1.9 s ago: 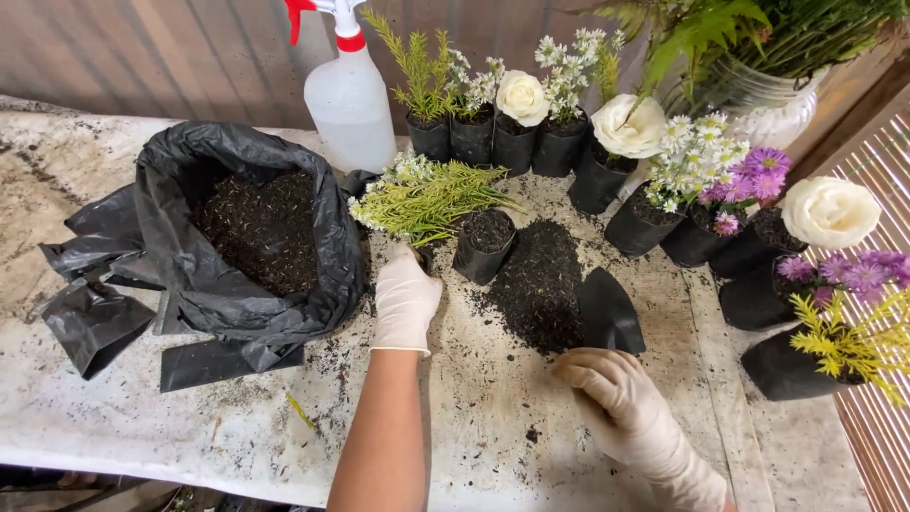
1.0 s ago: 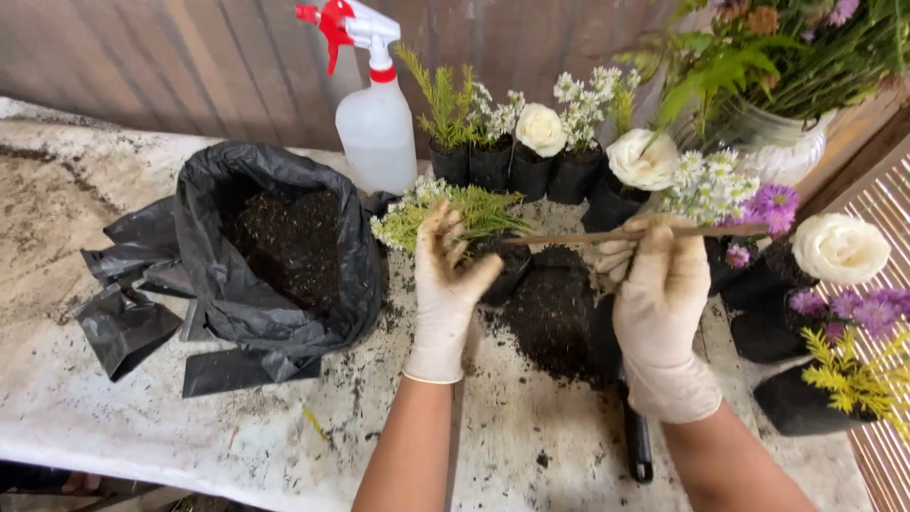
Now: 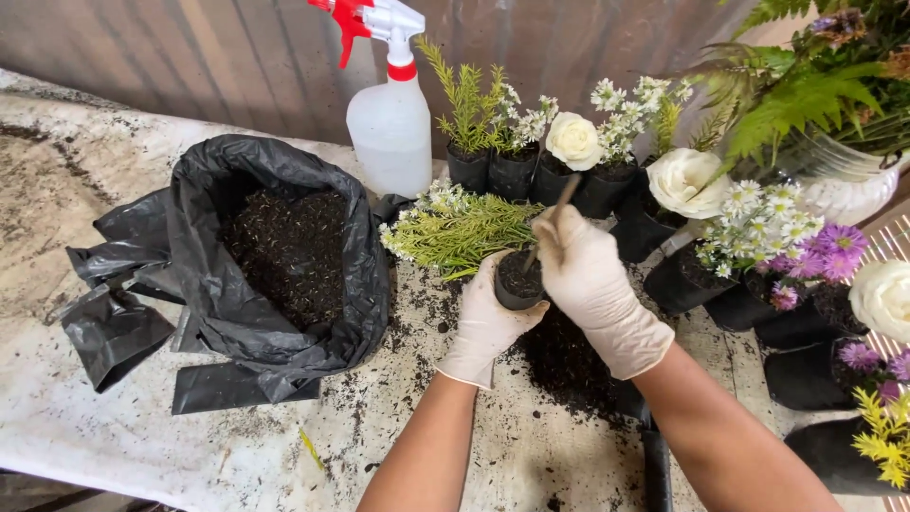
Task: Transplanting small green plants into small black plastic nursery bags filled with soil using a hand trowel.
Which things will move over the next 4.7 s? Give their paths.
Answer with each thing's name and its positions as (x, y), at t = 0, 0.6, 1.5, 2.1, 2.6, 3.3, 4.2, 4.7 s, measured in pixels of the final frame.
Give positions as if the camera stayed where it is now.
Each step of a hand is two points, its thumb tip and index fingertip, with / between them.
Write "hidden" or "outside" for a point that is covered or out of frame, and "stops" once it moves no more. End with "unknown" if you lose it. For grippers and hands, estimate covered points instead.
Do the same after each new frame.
thin wooden stick: (552, 223) (543, 230) (371, 377) stops
yellow-green leafy sprig: hidden hidden hidden hidden (565, 190) (538, 229) (545, 234) (555, 246)
left hand: (545, 305)/(518, 258) (544, 308)/(522, 259) (545, 298)/(519, 253) (547, 302)/(521, 255) (539, 306)/(490, 223) (542, 255)/(538, 236) (540, 266)/(536, 253) (542, 271)/(536, 252)
right hand: (541, 231)/(540, 229) (538, 242)/(530, 235) (544, 213)/(522, 203) (548, 220)/(544, 211) (547, 246)/(558, 235) (519, 279)/(543, 256) (521, 286)/(553, 241) (521, 274)/(539, 250)

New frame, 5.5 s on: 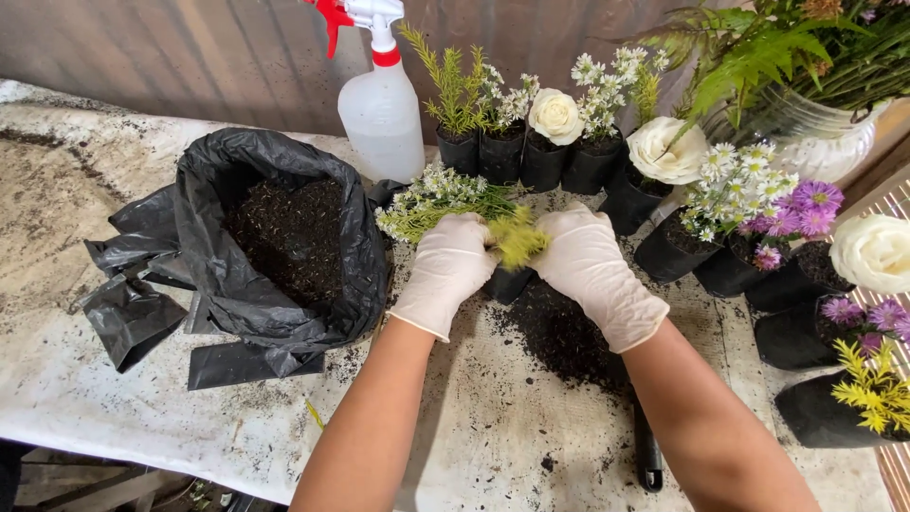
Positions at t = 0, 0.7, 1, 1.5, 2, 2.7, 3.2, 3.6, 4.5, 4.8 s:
small black nursery bag filled with soil: (512, 274) (507, 275) (507, 277) (509, 267) (499, 265) (496, 269) (490, 266) (497, 270) (502, 269) (503, 264)
yellow-green leafy sprig: (518, 238) (500, 214) (504, 219) (519, 209) (510, 226) (505, 220) (503, 198) (523, 193) (511, 184) (527, 187)
left hand: (496, 255)/(499, 246) (494, 253)/(498, 251) (493, 254)/(496, 253) (481, 279)/(476, 230) (521, 283)/(486, 228) (514, 300)/(479, 240) (512, 294)/(474, 216) (512, 305)/(483, 233) (511, 294)/(482, 233) (513, 296)/(482, 224)
right hand: (519, 262)/(535, 236) (516, 254)/(535, 241) (521, 258)/(537, 245) (565, 264)/(552, 255) (524, 278)/(522, 266) (506, 280)/(502, 275) (522, 272)/(522, 268) (513, 279)/(515, 272) (533, 270)/(523, 259) (541, 264)/(532, 256)

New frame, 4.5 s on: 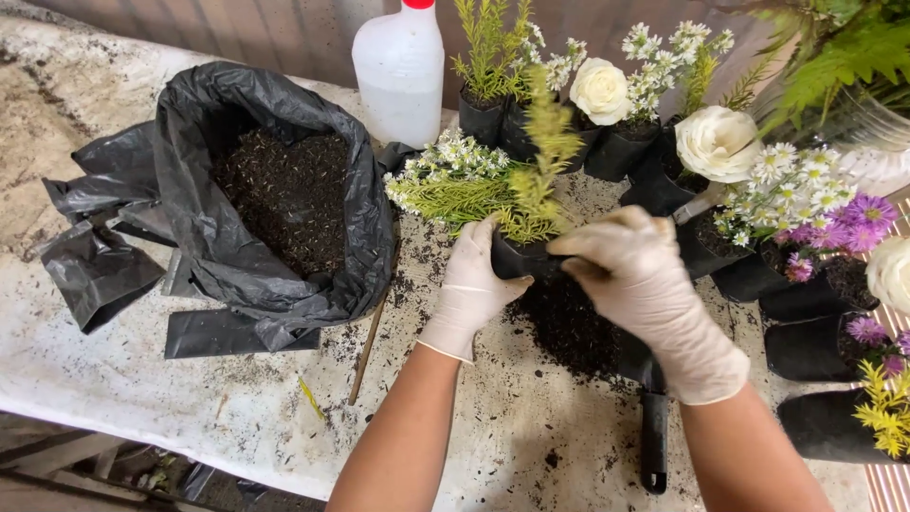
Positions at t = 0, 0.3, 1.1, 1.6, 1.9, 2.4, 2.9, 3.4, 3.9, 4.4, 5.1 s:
yellow-green leafy sprig: (542, 164) (563, 169) (588, 182) (588, 193) (586, 204) (578, 196) (570, 200) (551, 211) (544, 174) (549, 160) (546, 161)
left hand: (528, 283)/(503, 214) (532, 285)/(506, 205) (520, 293)/(507, 217) (532, 288)/(515, 211) (522, 280)/(515, 207) (474, 263)/(490, 211) (525, 275)/(506, 213) (517, 281)/(498, 213) (527, 287)/(506, 217) (530, 287)/(516, 214) (516, 279)/(509, 209)
right hand: (562, 262)/(554, 249) (569, 255)/(561, 246) (536, 253)/(538, 247) (559, 264)/(555, 250) (546, 264)/(543, 253) (537, 257)/(534, 249) (549, 263)/(539, 242) (536, 259)/(536, 246) (528, 245)/(532, 242) (549, 258)/(549, 249) (534, 253)/(539, 248)

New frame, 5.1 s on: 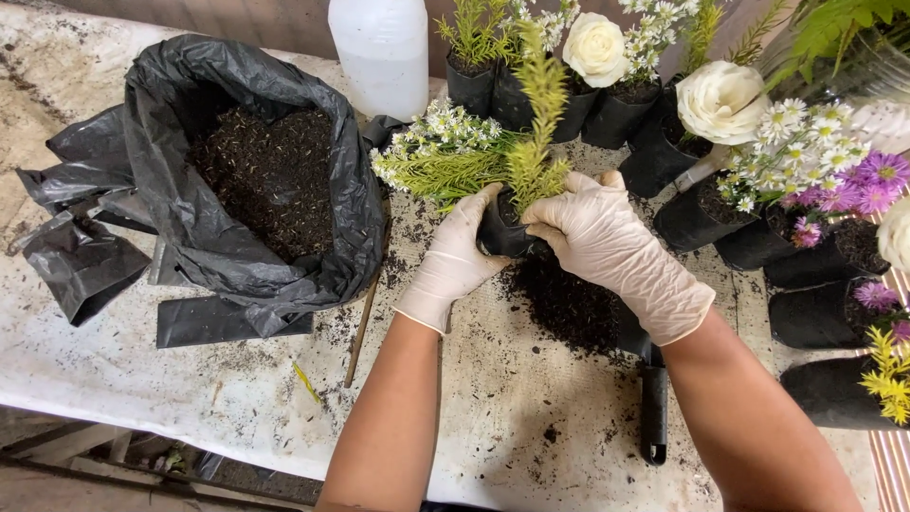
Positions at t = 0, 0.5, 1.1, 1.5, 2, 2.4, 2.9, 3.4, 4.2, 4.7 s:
small black nursery bag filled with soil: (506, 228) (511, 226) (510, 228) (516, 224) (530, 223) (542, 236) (533, 227) stops
yellow-green leafy sprig: (537, 131) (542, 136) (551, 142) (556, 145) (566, 155) (569, 156) (503, 124) (475, 133) (482, 125) (494, 126)
left hand: (510, 257)/(500, 184) (511, 259)/(502, 185) (523, 266)/(501, 182) (546, 261)/(510, 159) (565, 239)/(526, 168) (566, 213)/(536, 182) (529, 192)/(513, 176) (528, 191)/(514, 174) (531, 190)/(515, 175) (541, 194)/(522, 173)
right hand: (527, 229)/(533, 224) (545, 235)/(537, 225) (540, 237)/(526, 228) (580, 199)/(559, 191) (571, 261)/(579, 197) (575, 260)/(568, 231) (571, 214)/(567, 188) (556, 211)/(534, 182) (577, 235)/(539, 186) (571, 240)/(552, 183)

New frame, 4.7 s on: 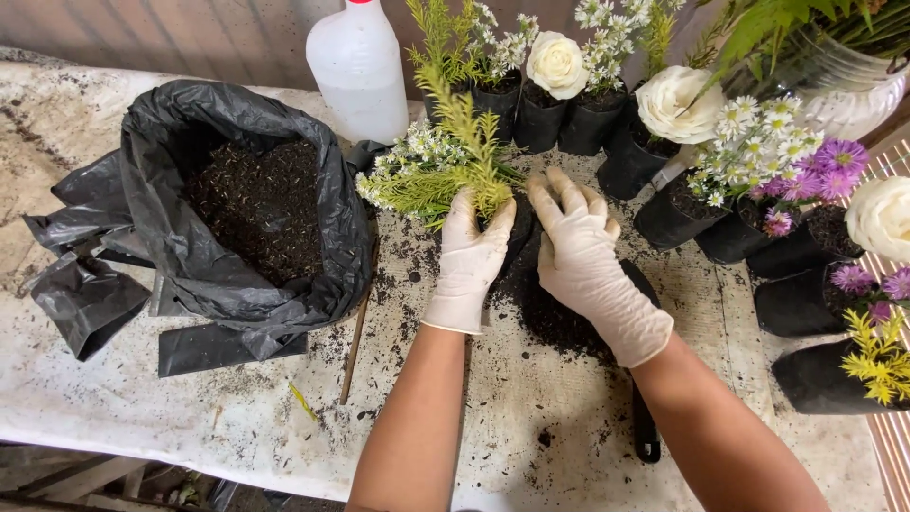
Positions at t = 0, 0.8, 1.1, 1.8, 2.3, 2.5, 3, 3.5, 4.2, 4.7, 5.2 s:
yellow-green leafy sprig: (468, 142) (501, 139) (505, 139) (547, 146) (524, 155) (521, 150) (502, 145) (503, 147) (489, 146) stops
left hand: (519, 203)/(499, 185) (529, 254)/(479, 182) (530, 258)/(476, 176) (544, 242)/(493, 150) (519, 198)/(507, 183) (513, 196)/(504, 185) (503, 196)/(495, 182) (512, 196)/(502, 183) stops
right hand: (550, 245)/(528, 192) (550, 287)/(552, 230) (550, 293)/(551, 237) (555, 289)/(557, 242) (572, 259)/(564, 235) (569, 224)/(563, 198) (538, 211)/(518, 190) (544, 212)/(535, 197) (543, 221)/(525, 206) (548, 225)/(520, 204) (540, 229)/(521, 210)

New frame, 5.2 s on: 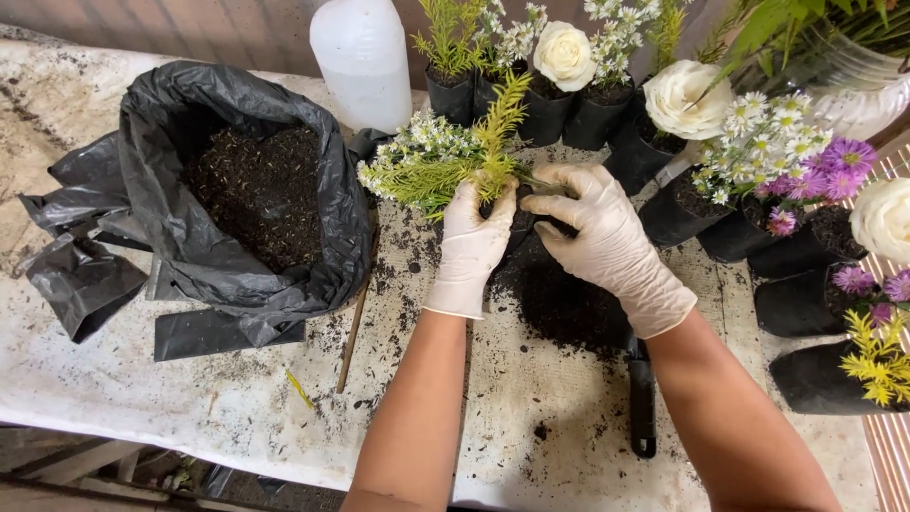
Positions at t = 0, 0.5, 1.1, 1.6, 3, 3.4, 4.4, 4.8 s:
yellow-green leafy sprig: (498, 139) (543, 153) (533, 160) (540, 173) (473, 202) (463, 202) stops
left hand: (514, 185)/(501, 173) (504, 265)/(484, 185) (515, 244)/(482, 182) (546, 243)/(497, 156) (516, 208)/(498, 178) (515, 213)/(494, 185) (510, 218)/(493, 187) (518, 219)/(499, 190)
right hand: (542, 222)/(523, 203) (524, 237)/(526, 226) (505, 237)/(507, 228) (552, 252)/(552, 203) (541, 203)/(516, 177) (556, 217)/(519, 196) (553, 260)/(555, 240) (548, 207)/(547, 198)

